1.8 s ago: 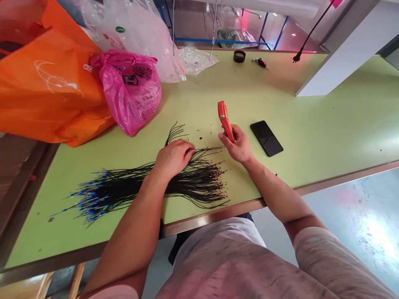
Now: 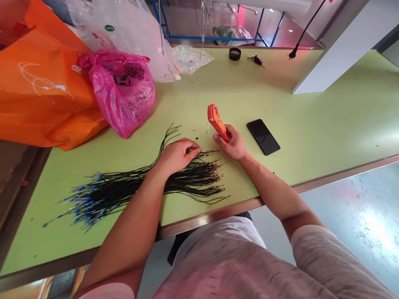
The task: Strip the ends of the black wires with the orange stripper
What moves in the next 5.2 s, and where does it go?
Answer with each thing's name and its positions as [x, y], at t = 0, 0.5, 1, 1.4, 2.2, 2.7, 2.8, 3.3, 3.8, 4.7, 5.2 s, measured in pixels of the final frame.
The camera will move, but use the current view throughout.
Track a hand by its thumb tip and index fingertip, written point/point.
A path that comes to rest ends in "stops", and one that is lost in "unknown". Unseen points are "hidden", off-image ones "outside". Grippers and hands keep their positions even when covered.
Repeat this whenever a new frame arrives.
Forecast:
orange wire stripper: [218, 123] [215, 128] [215, 128] [214, 129] [212, 133] [197, 157] [199, 151] [195, 155] [195, 161] stops
small bunch of black wires: hidden [192, 155] [187, 149] [188, 149] [186, 146] [179, 148] [178, 148] hidden hidden hidden hidden
left hand: [201, 150]/[199, 152] [200, 153]/[199, 154] [196, 147]/[194, 148] [195, 148]/[194, 147] [200, 142]/[196, 144] [196, 140]/[192, 143] [194, 140]/[190, 141] [194, 152]/[193, 149] [198, 152]/[193, 152] [196, 153]/[192, 151] [197, 156]/[195, 152]
right hand: [211, 135]/[219, 131] [209, 139]/[216, 132] [210, 139]/[215, 132] [214, 143]/[214, 135] [208, 151]/[207, 145] [205, 160]/[201, 149] [206, 155]/[204, 144] [204, 154]/[203, 140] [200, 156]/[203, 143] [204, 154]/[205, 145] [207, 154]/[209, 152]

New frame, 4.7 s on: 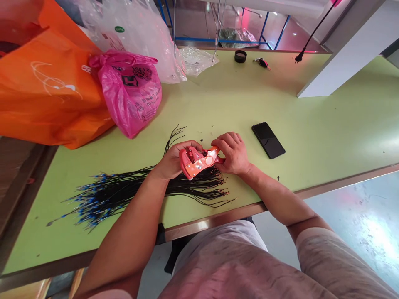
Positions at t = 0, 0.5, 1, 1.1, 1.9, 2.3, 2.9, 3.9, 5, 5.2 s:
orange wire stripper: [201, 162] [201, 160] [225, 128] [221, 132] [213, 140] [201, 155] [198, 157] [198, 159] [225, 126] [221, 129]
small bunch of black wires: hidden hidden [190, 150] [190, 150] [194, 154] [181, 151] hidden hidden [200, 154] [203, 155]
left hand: [203, 156]/[198, 153] [204, 159]/[200, 154] [200, 145]/[196, 145] [199, 143]/[195, 144] [211, 158]/[207, 155] [200, 151]/[195, 148] [203, 160]/[197, 155] [203, 161]/[196, 160] [211, 155]/[207, 151] [212, 156]/[210, 152]
right hand: [209, 156]/[210, 147] [211, 156]/[213, 154] [216, 145]/[219, 142] [213, 150]/[216, 147] [213, 155]/[212, 146] [210, 158]/[209, 147] [208, 157]/[207, 145] [211, 160]/[209, 154] [218, 142]/[222, 139] [217, 145]/[221, 141]

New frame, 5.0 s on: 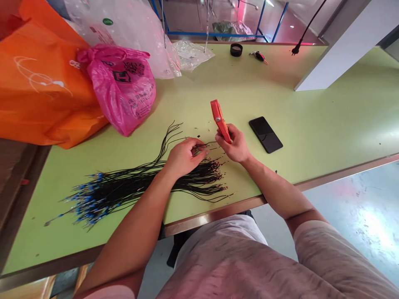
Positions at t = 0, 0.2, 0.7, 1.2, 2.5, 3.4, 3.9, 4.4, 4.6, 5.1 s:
orange wire stripper: [221, 121] [217, 125] [214, 130] [201, 144] [197, 158] [196, 154] [223, 122] [225, 120] [222, 122] [200, 147]
small bunch of black wires: [197, 150] [200, 152] [186, 142] [182, 148] hidden hidden [185, 147] stops
left hand: [209, 151]/[205, 147] [210, 152]/[207, 149] [200, 138]/[195, 143] [194, 141]/[193, 139] [199, 150]/[194, 149] [200, 153]/[197, 149] [196, 141]/[191, 141] [194, 140]/[192, 138] [196, 147]/[194, 139] [202, 145]/[194, 139]
right hand: [215, 138]/[219, 134] [214, 140]/[218, 137] [212, 141]/[214, 134] [208, 151]/[205, 137] [205, 152]/[204, 143] [209, 152]/[210, 151] [212, 137]/[219, 138] [212, 135]/[219, 136] [210, 139]/[217, 138] [207, 159]/[203, 148]

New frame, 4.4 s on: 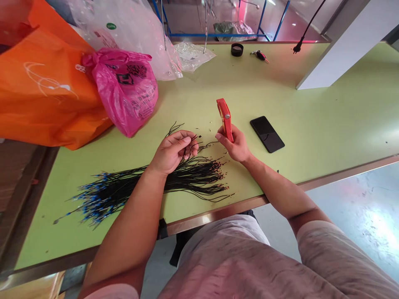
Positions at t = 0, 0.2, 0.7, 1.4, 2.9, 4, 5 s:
orange wire stripper: [226, 120] [223, 122] [202, 147] [198, 153] [200, 148] [196, 160] [198, 157]
left hand: [195, 140]/[193, 139] [197, 147]/[195, 139] [203, 145]/[196, 140] [202, 146]/[196, 140] [194, 143]/[193, 143] [198, 153]/[195, 151] [197, 153]/[193, 150]
right hand: [213, 135]/[220, 136] [211, 139]/[218, 138] [208, 159]/[204, 148] [210, 158]/[200, 148] [205, 153]/[206, 137] [202, 154]/[204, 142] [207, 154]/[209, 148]

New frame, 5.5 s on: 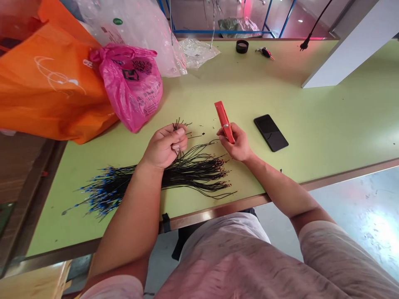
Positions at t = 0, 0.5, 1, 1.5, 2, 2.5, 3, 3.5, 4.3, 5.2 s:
orange wire stripper: [225, 122] [217, 129] [218, 129] [197, 158] [197, 170] [199, 168] [197, 170] [201, 170] [200, 173] [245, 105]
small bunch of black wires: [178, 140] [174, 137] [177, 137] [181, 134] [147, 131] [177, 131] hidden hidden hidden hidden
left hand: [187, 131]/[184, 132] [183, 125]/[180, 127] [189, 130]/[186, 130] [189, 127]/[186, 129] [144, 120]/[149, 121] [183, 132]/[173, 124] [185, 142]/[175, 135] [175, 134]/[182, 131] [188, 141]/[189, 139] [184, 148]/[189, 148]
right hand: [219, 137]/[221, 134] [214, 145]/[216, 139] [214, 145]/[217, 139] [211, 158]/[202, 150] [212, 163]/[202, 157] [211, 162]/[203, 157] [213, 166]/[202, 161] [211, 167]/[202, 163] [208, 169]/[201, 166] [231, 120]/[231, 120]

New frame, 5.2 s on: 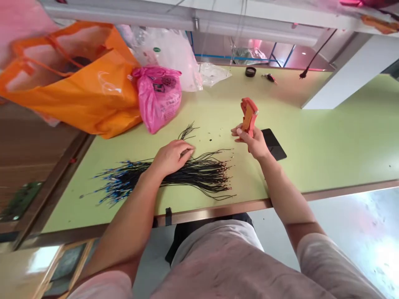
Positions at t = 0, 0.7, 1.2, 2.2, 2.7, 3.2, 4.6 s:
orange wire stripper: [249, 119] [244, 124] [240, 123] [252, 124] [249, 124] [222, 138] [220, 131]
few black wire strands: hidden [190, 149] [200, 152] [190, 143] [189, 142] [190, 143] [196, 147]
left hand: [192, 151]/[195, 152] [194, 151]/[192, 154] [201, 155]/[201, 156] [198, 146]/[197, 142] [199, 143]/[197, 141] [200, 138]/[198, 144] [209, 148]/[204, 147]
right hand: [235, 130]/[235, 131] [232, 131]/[235, 133] [229, 135]/[231, 134] [240, 127]/[238, 131] [236, 131]/[236, 132] [220, 149]/[223, 142] [214, 143]/[219, 139]

